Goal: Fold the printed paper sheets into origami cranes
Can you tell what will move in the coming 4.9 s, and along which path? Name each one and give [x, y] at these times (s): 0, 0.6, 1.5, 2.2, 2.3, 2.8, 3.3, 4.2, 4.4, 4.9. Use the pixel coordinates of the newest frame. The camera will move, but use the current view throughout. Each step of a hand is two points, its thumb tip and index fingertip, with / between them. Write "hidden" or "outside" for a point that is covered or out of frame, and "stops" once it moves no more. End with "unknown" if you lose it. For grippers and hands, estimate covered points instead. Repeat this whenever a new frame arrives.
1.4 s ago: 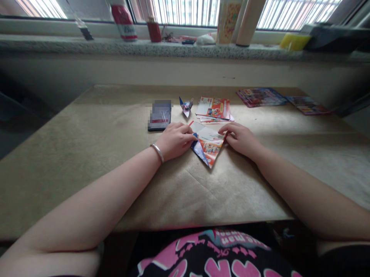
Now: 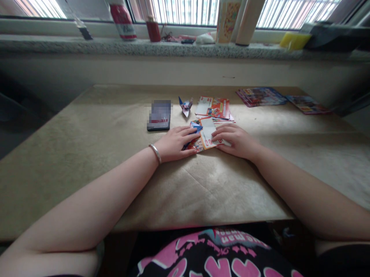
partly folded printed paper sheet: [204, 136] [210, 137] [215, 138] [214, 139] [212, 139] stops
left hand: [198, 153]/[201, 136] [198, 147]/[202, 144] [198, 151]/[207, 140] [202, 151]/[210, 145] [203, 152]/[211, 145] [202, 150]/[208, 146] [201, 151]/[205, 144] stops
right hand: [217, 145]/[212, 143] [217, 146]/[221, 149] [220, 138]/[225, 141] [220, 137]/[221, 138] [215, 141]/[218, 143] [215, 140]/[218, 141] stops

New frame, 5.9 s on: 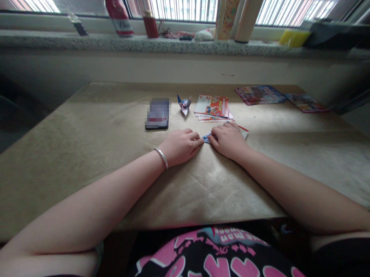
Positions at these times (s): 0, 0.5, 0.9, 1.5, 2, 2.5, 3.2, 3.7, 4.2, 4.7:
partly folded printed paper sheet: [207, 138] [207, 138] [207, 138] [207, 138] [207, 138] [207, 138] [209, 135] [213, 133] stops
left hand: [201, 146]/[203, 143] [199, 146]/[201, 144] [197, 146]/[200, 144] [196, 145]/[199, 143] [197, 145]/[197, 144] [192, 144]/[187, 146] [198, 146]/[203, 140] [200, 151]/[201, 143] [203, 152]/[207, 140] [202, 151]/[206, 141]
right hand: [209, 136]/[213, 137] [208, 138]/[214, 138] [209, 138]/[214, 138] [209, 138]/[214, 139] [209, 138]/[213, 139] [209, 138]/[214, 139] [213, 135]/[214, 135] [216, 133]/[219, 135] [218, 134]/[220, 133] [212, 141]/[208, 143]

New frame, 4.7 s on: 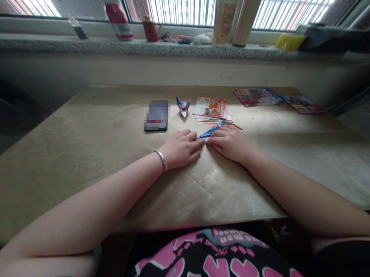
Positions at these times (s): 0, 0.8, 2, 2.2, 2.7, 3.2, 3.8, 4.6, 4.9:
left hand: [201, 153]/[205, 142] [199, 148]/[200, 144] [195, 147]/[196, 143] [195, 148]/[197, 143] [195, 147]/[197, 143] [195, 147]/[197, 143] [195, 146]/[198, 143] [195, 141]/[194, 142] [196, 141]/[195, 142]
right hand: [210, 142]/[207, 144] [210, 143]/[205, 143] [219, 139]/[214, 142] [224, 139]/[219, 142] [231, 139]/[226, 140] [234, 140]/[230, 141] [235, 132]/[232, 133] [208, 143]/[206, 141] [206, 143]/[206, 142]

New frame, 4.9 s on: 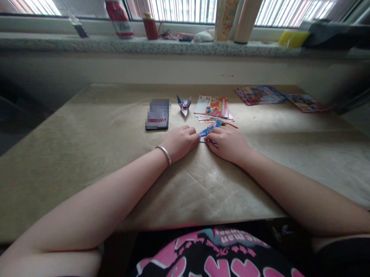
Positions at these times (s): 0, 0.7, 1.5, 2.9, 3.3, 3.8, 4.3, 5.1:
partly folded printed paper sheet: [209, 130] [206, 132] [205, 135] [205, 134] [206, 135] [205, 130] [206, 128] [204, 138]
left hand: [198, 140]/[196, 141] [198, 140]/[198, 140] [191, 137]/[191, 137] [201, 141]/[197, 140] [200, 142]/[195, 143] [191, 137]/[187, 139] [185, 134]/[182, 137] [190, 139]/[197, 139]
right hand: [208, 142]/[207, 141] [203, 140]/[205, 141] [211, 138]/[211, 141] [212, 136]/[209, 139] [212, 140]/[209, 142] [219, 136]/[216, 138] [225, 132]/[223, 132] [217, 136]/[216, 136]

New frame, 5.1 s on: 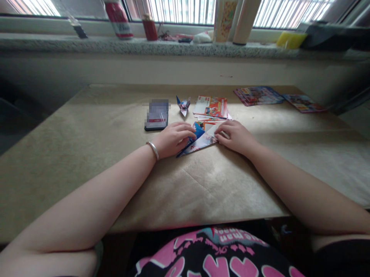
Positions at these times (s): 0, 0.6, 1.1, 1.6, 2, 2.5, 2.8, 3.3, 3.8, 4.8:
partly folded printed paper sheet: [203, 138] [200, 141] [203, 141] [201, 144] [202, 145] [202, 145] [199, 145] [198, 147] [198, 147] [199, 139]
left hand: [189, 139]/[196, 139] [191, 145]/[199, 137] [192, 144]/[198, 137] [193, 143]/[199, 130] [196, 147]/[197, 124] [189, 130]/[188, 128] [182, 139]/[178, 139] [178, 145]/[182, 147] [179, 149]/[179, 150] [191, 147]/[195, 144]
right hand: [216, 136]/[215, 136] [212, 140]/[208, 136] [217, 132]/[219, 145] [210, 150]/[207, 139] [210, 147]/[204, 137] [211, 144]/[205, 136] [213, 143]/[208, 135] [216, 145]/[212, 149] [218, 156]/[215, 152] [213, 147]/[203, 142]

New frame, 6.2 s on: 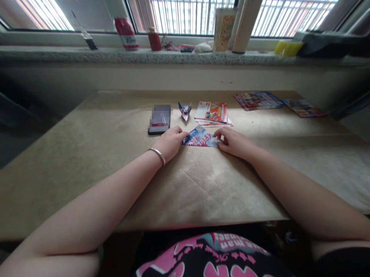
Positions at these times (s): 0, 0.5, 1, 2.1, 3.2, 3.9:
left hand: [182, 138]/[188, 136] [183, 139]/[191, 130] [189, 141]/[193, 137] [197, 156]/[199, 153] [194, 144]/[196, 144] [192, 138]/[189, 141]
right hand: [218, 144]/[214, 138] [217, 146]/[214, 136] [217, 144]/[215, 146] [215, 152]/[213, 150] [210, 150]/[209, 149] [209, 146]/[202, 146]

